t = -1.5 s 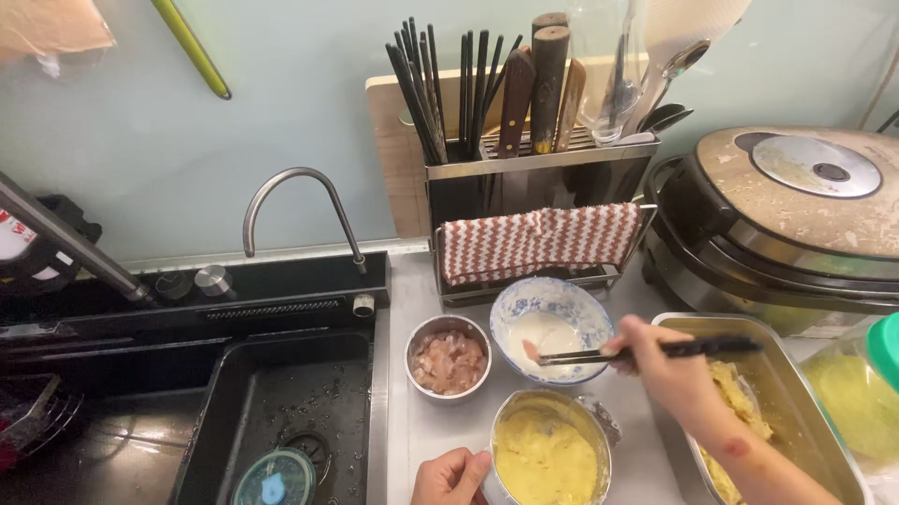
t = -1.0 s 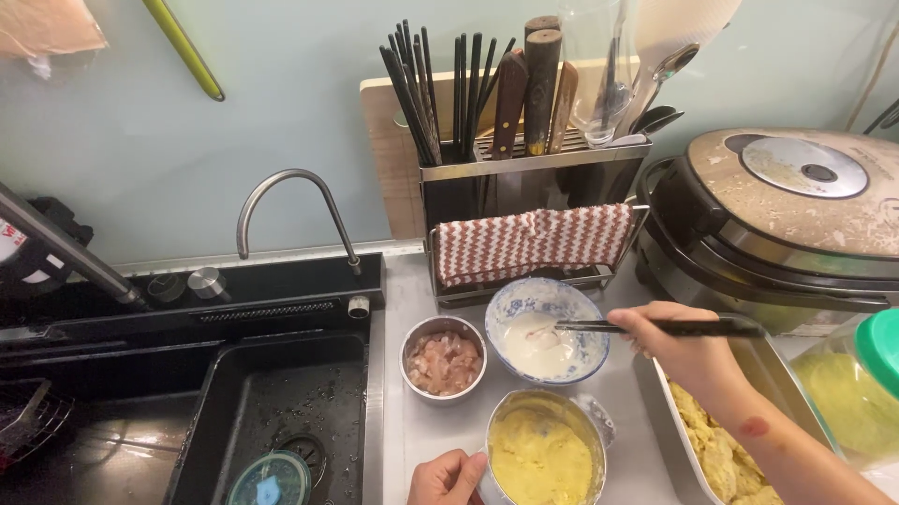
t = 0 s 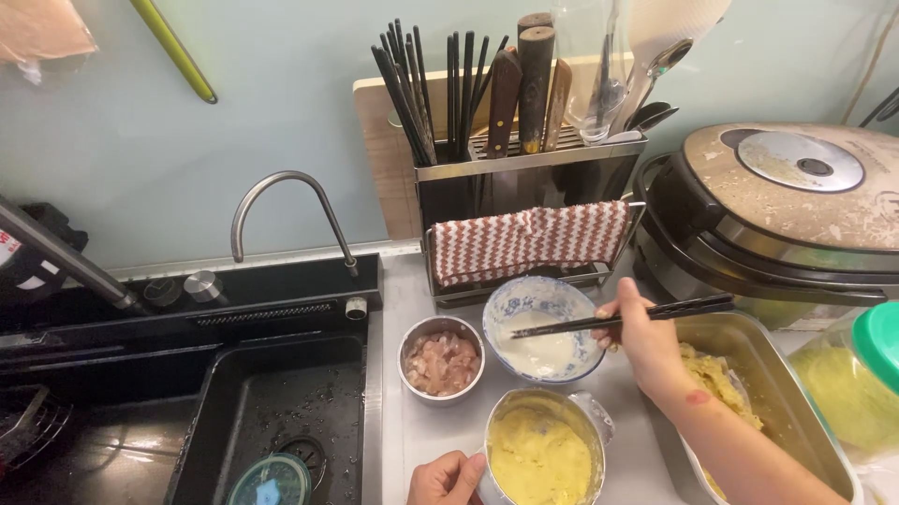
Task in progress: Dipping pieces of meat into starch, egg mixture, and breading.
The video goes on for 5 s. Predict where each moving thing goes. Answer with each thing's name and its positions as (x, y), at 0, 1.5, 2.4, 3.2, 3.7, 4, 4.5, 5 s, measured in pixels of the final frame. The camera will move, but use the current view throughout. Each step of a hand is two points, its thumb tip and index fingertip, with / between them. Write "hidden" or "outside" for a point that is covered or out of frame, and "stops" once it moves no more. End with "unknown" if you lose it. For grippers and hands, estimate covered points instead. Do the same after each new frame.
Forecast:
pair of black chopsticks: (624, 318) (726, 316) (663, 339) (527, 266) stops
strip of raw meat: (514, 337) (578, 306) (524, 451) (524, 451) (523, 444) (523, 439) (521, 445) (517, 449)
left hand: (479, 458)/(477, 486) (470, 448)/(483, 465) stops
right hand: (628, 284)/(605, 314) (746, 281)/(708, 306) (629, 323)/(616, 358) (542, 422)/(538, 434) (522, 454)/(509, 421) (519, 468)/(501, 435) (515, 477)/(487, 418) (518, 472)/(498, 442)

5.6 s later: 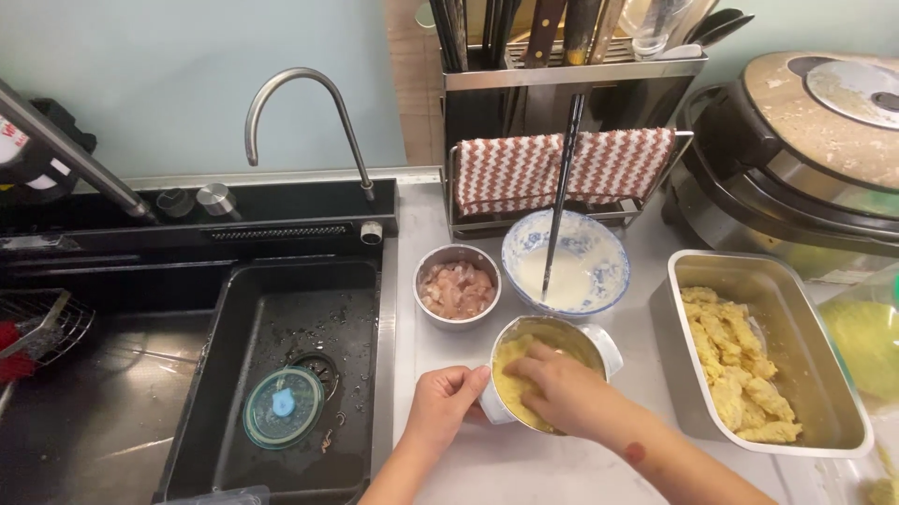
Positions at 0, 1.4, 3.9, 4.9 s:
pair of black chopsticks: (562, 194) (562, 194) (562, 194) (641, 236)
left hand: (483, 371)/(490, 394) (488, 373)/(496, 396) (488, 389)/(480, 412) (491, 381)/(493, 404)
right hand: (528, 401)/(509, 370) (532, 401)/(512, 374) (759, 265)/(747, 246) (630, 218)/(613, 232)

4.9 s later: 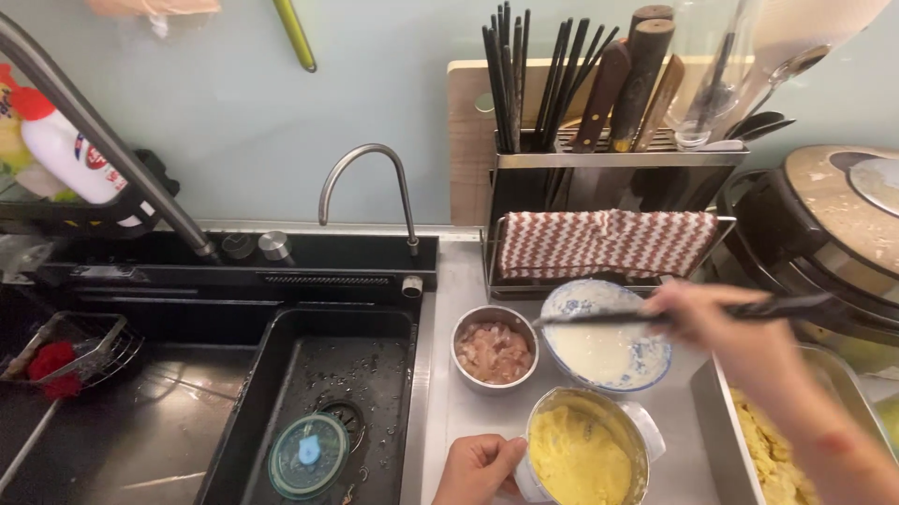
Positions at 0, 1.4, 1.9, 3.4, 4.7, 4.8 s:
pair of black chopsticks: (681, 314) (726, 364) (697, 396) (729, 344) (838, 352) (838, 349)
strip of raw meat: hidden (596, 347) (588, 345) (573, 330) (648, 308) (643, 309)
right hand: (669, 294)/(651, 305) (709, 339)/(692, 346) (657, 396)/(649, 372) (770, 314)/(732, 338) outside/(854, 347) outside/(874, 353)

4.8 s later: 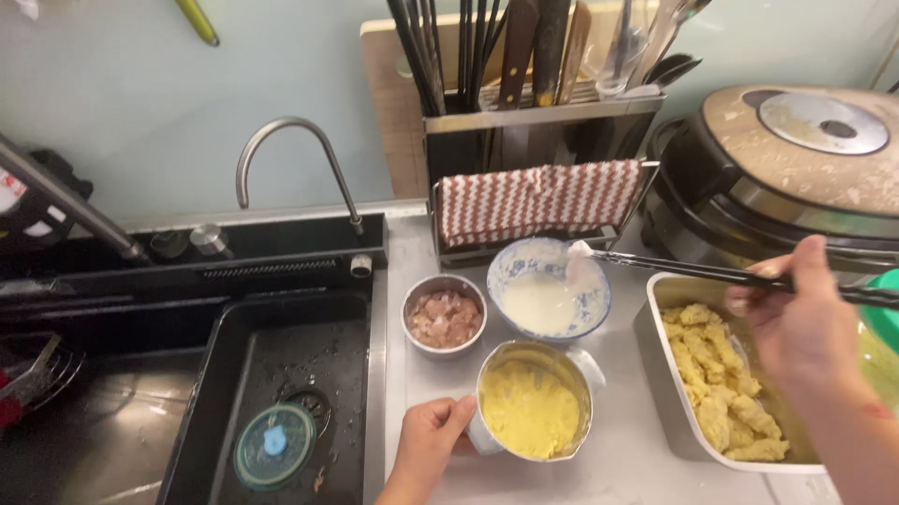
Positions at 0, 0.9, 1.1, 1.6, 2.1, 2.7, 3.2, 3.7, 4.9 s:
pair of black chopsticks: (744, 278) (596, 226) (564, 224) (541, 224) stops
strip of raw meat: (579, 264) (514, 409) (514, 409) (514, 409) (518, 398) (508, 401) stops
right hand: (820, 249)/(775, 277) (620, 134)/(602, 209) (547, 184)/(553, 229) (518, 439)/(536, 459) (509, 415)/(501, 358) (512, 427)/(491, 399) (508, 433)/(485, 375) (513, 427)/(492, 404) (512, 426)/(491, 386)

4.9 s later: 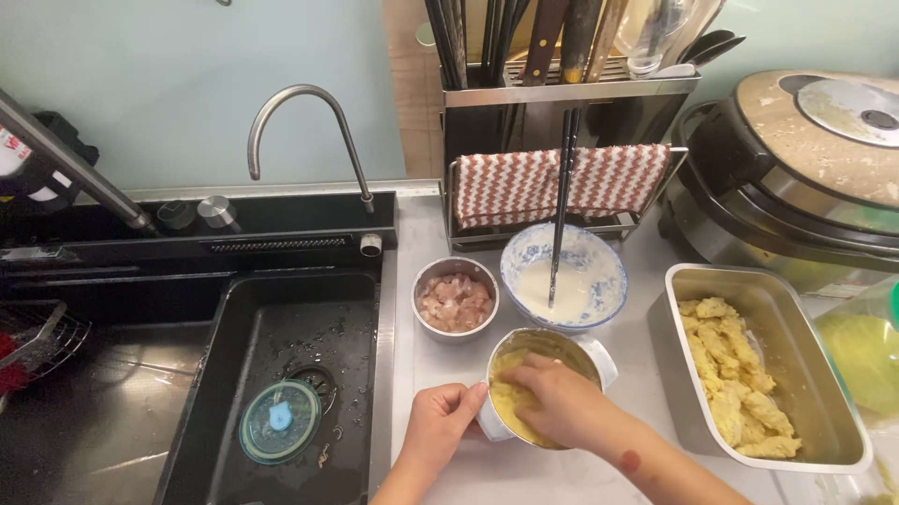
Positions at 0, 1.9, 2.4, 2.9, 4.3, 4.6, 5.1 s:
pair of black chopsticks: (562, 206) (562, 206) (562, 206) (573, 226) (563, 267) (643, 251) (684, 283)
strip of raw meat: (520, 389) (614, 344) (728, 298) hidden hidden hidden hidden
strip of raw meat: hidden hidden hidden hidden (447, 291) (492, 260) (559, 294)
right hand: (525, 412)/(504, 371) (612, 357)/(591, 335) (740, 290)/(726, 280) (558, 215)/(571, 231) (568, 234)/(543, 266) (680, 213)/(644, 242) (652, 287)/(642, 275)

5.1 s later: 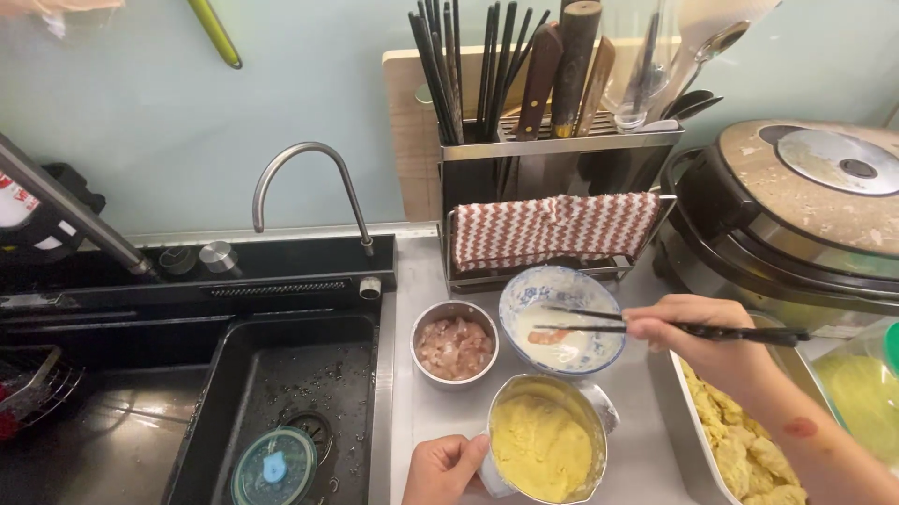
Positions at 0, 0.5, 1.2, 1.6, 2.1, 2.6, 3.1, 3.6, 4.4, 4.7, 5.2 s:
pair of black chopsticks: (667, 327) (668, 312) (655, 324) (639, 323) (666, 304) (738, 305) (751, 310) (766, 311) (658, 279) (563, 250) (549, 253)
strip of raw meat: (548, 337) (545, 348) (542, 335) (533, 330) (531, 308) (583, 284) (588, 283) (594, 282) (522, 429) stops
right hand: (637, 330)/(627, 318) (667, 275)/(647, 314) (623, 315)/(617, 323) (612, 311)/(613, 330) (701, 274)/(666, 300) (779, 277)/(729, 299) (799, 283)/(746, 305) (826, 286)/(772, 309) (662, 228)/(632, 283) (550, 222)/(559, 258) (527, 470)/(532, 478)

